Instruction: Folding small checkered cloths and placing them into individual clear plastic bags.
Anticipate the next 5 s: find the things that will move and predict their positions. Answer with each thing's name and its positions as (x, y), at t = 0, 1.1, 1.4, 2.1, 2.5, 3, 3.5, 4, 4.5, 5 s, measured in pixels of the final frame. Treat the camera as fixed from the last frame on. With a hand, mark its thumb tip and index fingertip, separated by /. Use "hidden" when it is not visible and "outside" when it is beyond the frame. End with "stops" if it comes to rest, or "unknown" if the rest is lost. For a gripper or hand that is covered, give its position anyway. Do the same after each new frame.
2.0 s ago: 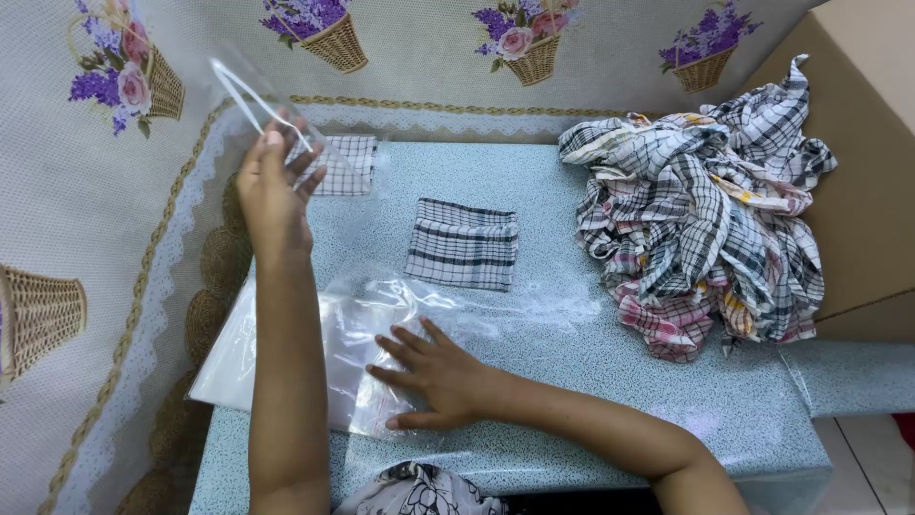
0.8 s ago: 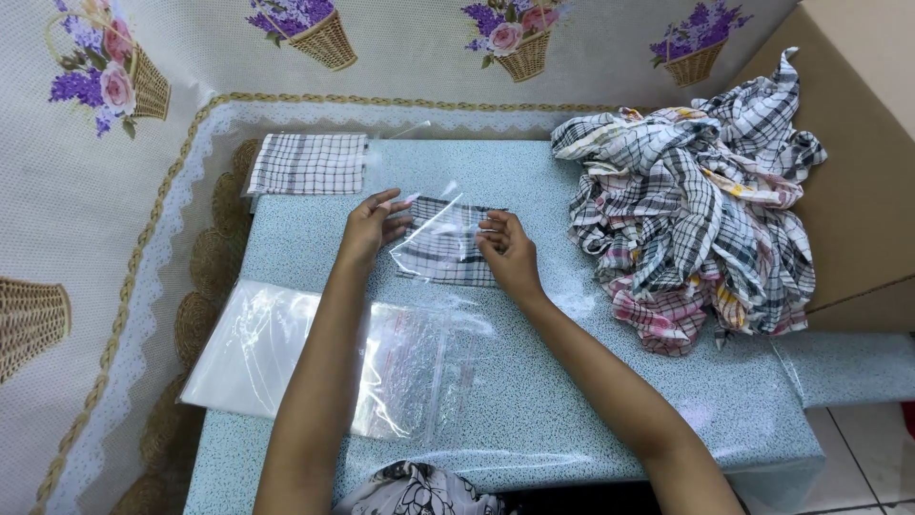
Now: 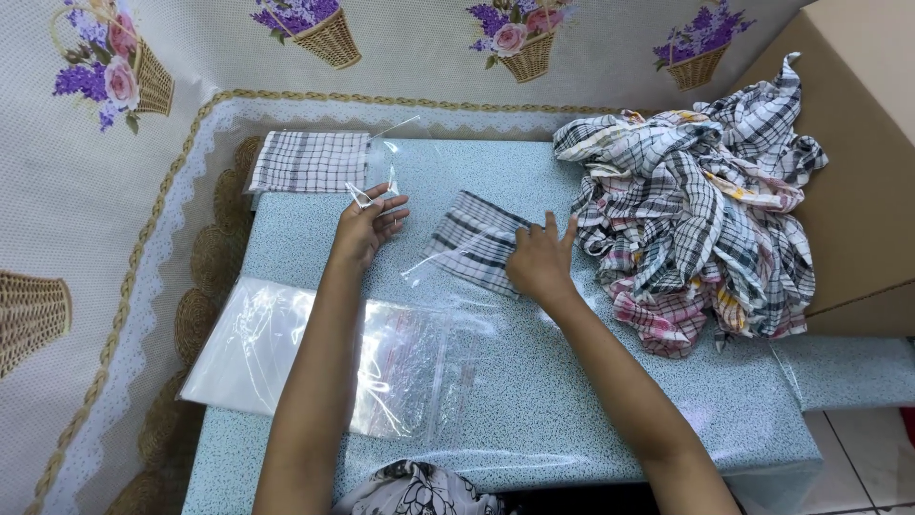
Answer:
clear plastic bag: (417, 215) (433, 217) (434, 218) (435, 216) (436, 215) (438, 212) stops
folded black-and-white checkered cloth: (482, 245) (523, 266) (535, 276) (534, 276) (533, 276) (533, 276) (524, 276) (510, 271) (503, 274) (501, 275)
left hand: (380, 203)/(389, 187) (437, 244)/(414, 207) (426, 234)/(421, 213) (434, 238)/(430, 219) (434, 238)/(429, 217) (427, 230)/(429, 223) (439, 235)/(438, 230) (440, 231)/(438, 227) stops
right hand: (520, 253)/(520, 235) (512, 236)/(498, 213) (516, 256)/(496, 229) (479, 256)/(471, 237) (473, 256)/(467, 236) (478, 254)/(468, 239) (480, 246)/(478, 239) (448, 282)/(437, 265) (485, 238)/(487, 215) (508, 243)/(513, 234)

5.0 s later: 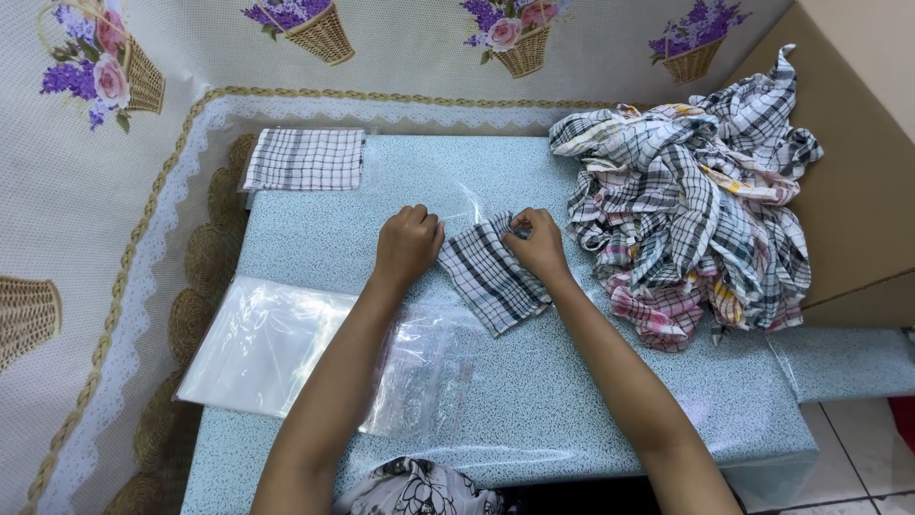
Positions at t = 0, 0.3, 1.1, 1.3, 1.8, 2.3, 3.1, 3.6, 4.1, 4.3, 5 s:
left hand: (440, 223)/(435, 223) (440, 223)/(435, 224) (424, 213)/(422, 214) (397, 208)/(394, 205) (400, 217)/(394, 208) (402, 217)/(394, 209) (442, 235)/(432, 241) (438, 227)/(431, 236) (440, 231)/(430, 240) (435, 246)/(431, 243) (421, 245)/(425, 233)
right hand: (506, 240)/(511, 230) (503, 238)/(510, 222) (456, 267)/(455, 245) (454, 267)/(457, 243) (441, 271)/(451, 238) (442, 269)/(448, 238) (453, 263)/(456, 233) (451, 268)/(449, 239) (449, 265)/(451, 235) (458, 256)/(464, 239) (441, 277)/(439, 245)

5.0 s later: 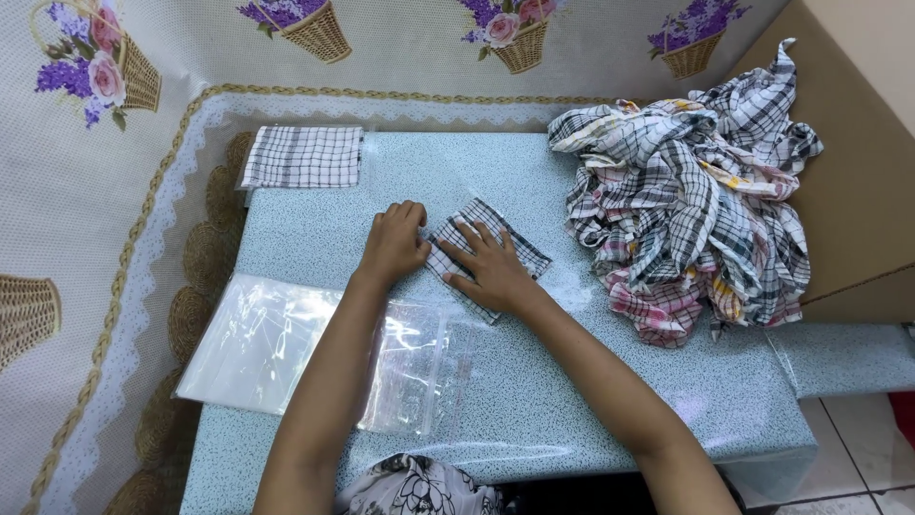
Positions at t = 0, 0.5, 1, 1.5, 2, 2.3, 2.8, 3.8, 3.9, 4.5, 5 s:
folded black-and-white checkered cloth: (486, 260) (485, 259) (487, 256) (479, 253) (478, 253) (482, 256) (492, 280) stops
left hand: (420, 242)/(424, 230) (430, 240)/(429, 227) (419, 236)/(419, 233) (384, 209)/(386, 209) (393, 217)/(397, 214) (400, 219)/(399, 208) (397, 214)/(394, 202) (458, 244)/(460, 238) (457, 245)/(460, 238) (475, 256)/(480, 234) (466, 250)/(472, 243)
right hand: (440, 273)/(438, 242) (439, 270)/(435, 238) (439, 264)/(430, 235) (429, 256)/(429, 230) (432, 260)/(410, 240) (437, 271)/(411, 241) (494, 259)/(497, 248) (503, 253)/(500, 245) stops

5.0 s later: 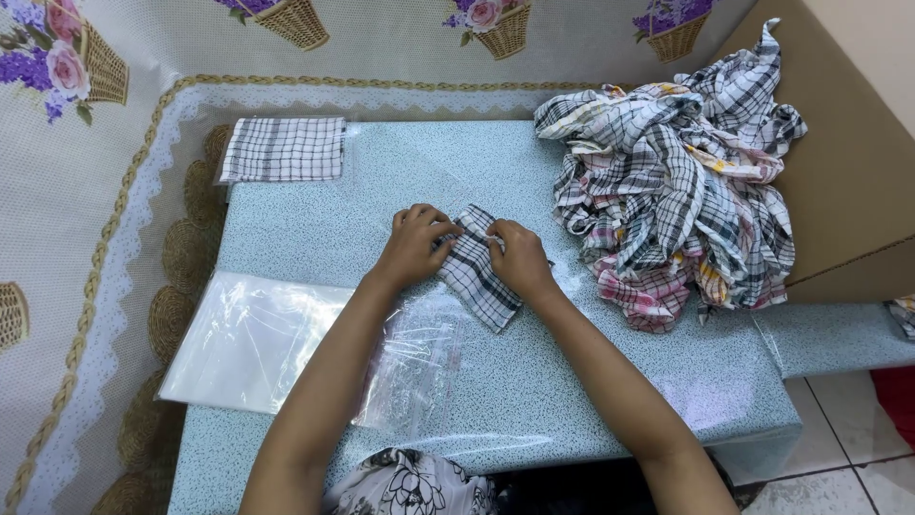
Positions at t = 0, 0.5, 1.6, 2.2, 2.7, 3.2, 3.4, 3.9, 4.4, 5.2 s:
folded black-and-white checkered cloth: (488, 267) (486, 265) (485, 243) (481, 239) (481, 242) (482, 246) (480, 250) (476, 275) stops
left hand: (453, 242)/(460, 234) (453, 247)/(458, 231) (446, 234)/(446, 213) (448, 233)/(445, 209) (444, 233)/(442, 210) (460, 242)/(452, 212) (439, 225)/(432, 208) (446, 238)/(449, 228) (445, 229)/(442, 227) (438, 230)/(444, 229)
right hand: (493, 241)/(489, 234) (495, 254)/(493, 228) (537, 240)/(516, 210) (470, 274)/(466, 248) (501, 300)/(490, 237) (475, 248)/(476, 223) (490, 258)/(490, 228) (483, 252)/(481, 243) (482, 250)/(477, 236) (498, 243)/(483, 221)

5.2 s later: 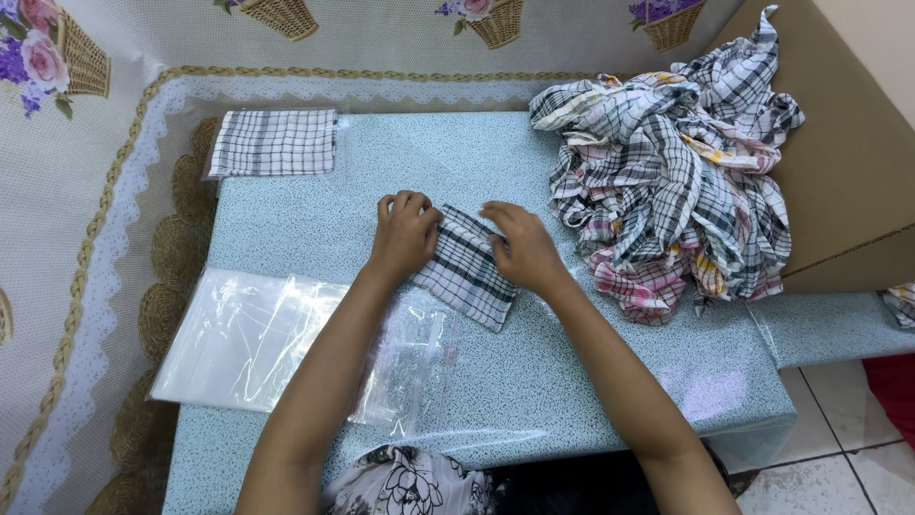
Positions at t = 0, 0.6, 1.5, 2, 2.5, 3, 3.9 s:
folded black-and-white checkered cloth: (470, 267) (467, 266) (487, 258) (488, 260) (483, 263) (475, 265) (472, 271)
left hand: (432, 224)/(439, 223) (415, 216)/(409, 200) (422, 222)/(419, 216) (426, 210)/(422, 211) (427, 213)/(424, 208) (405, 209)/(403, 202) (426, 216)/(426, 212)
right hand: (493, 237)/(478, 214) (436, 281)/(438, 241) (439, 266)/(437, 237) (434, 269)/(434, 239) (426, 274)/(427, 245) (419, 284)/(416, 253) (432, 273)/(434, 236)

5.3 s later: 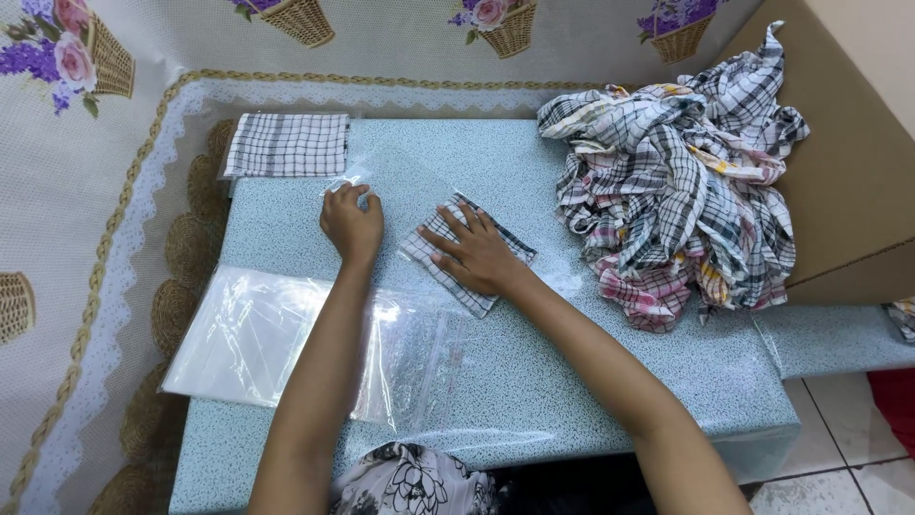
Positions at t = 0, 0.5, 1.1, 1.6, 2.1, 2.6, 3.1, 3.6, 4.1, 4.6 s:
clear plastic bag: (400, 203) (399, 200) (421, 186) (441, 219) (440, 219) (432, 213) (427, 210) (431, 215) (439, 220) (439, 218)
folded black-and-white checkered cloth: (467, 253) (448, 239) (457, 230) (465, 255) (458, 241) (445, 225) (434, 214) (447, 224) stops
left hand: (369, 197)/(368, 191) (368, 197)/(367, 189) (382, 193)/(382, 186) (404, 208)/(404, 197) (390, 204)/(393, 193) (380, 204)/(380, 190) (369, 207)/(368, 190) (372, 200)/(377, 183) (381, 211)/(389, 202) (381, 211)/(388, 203)
right hand: (430, 255)/(418, 230) (410, 240)/(396, 216) (405, 233)/(404, 207) (449, 285)/(449, 254) (435, 267)/(434, 235) (426, 251)/(421, 218) (418, 238)/(413, 207) (438, 262)/(430, 220) (418, 248)/(421, 220) (408, 237)/(401, 211)

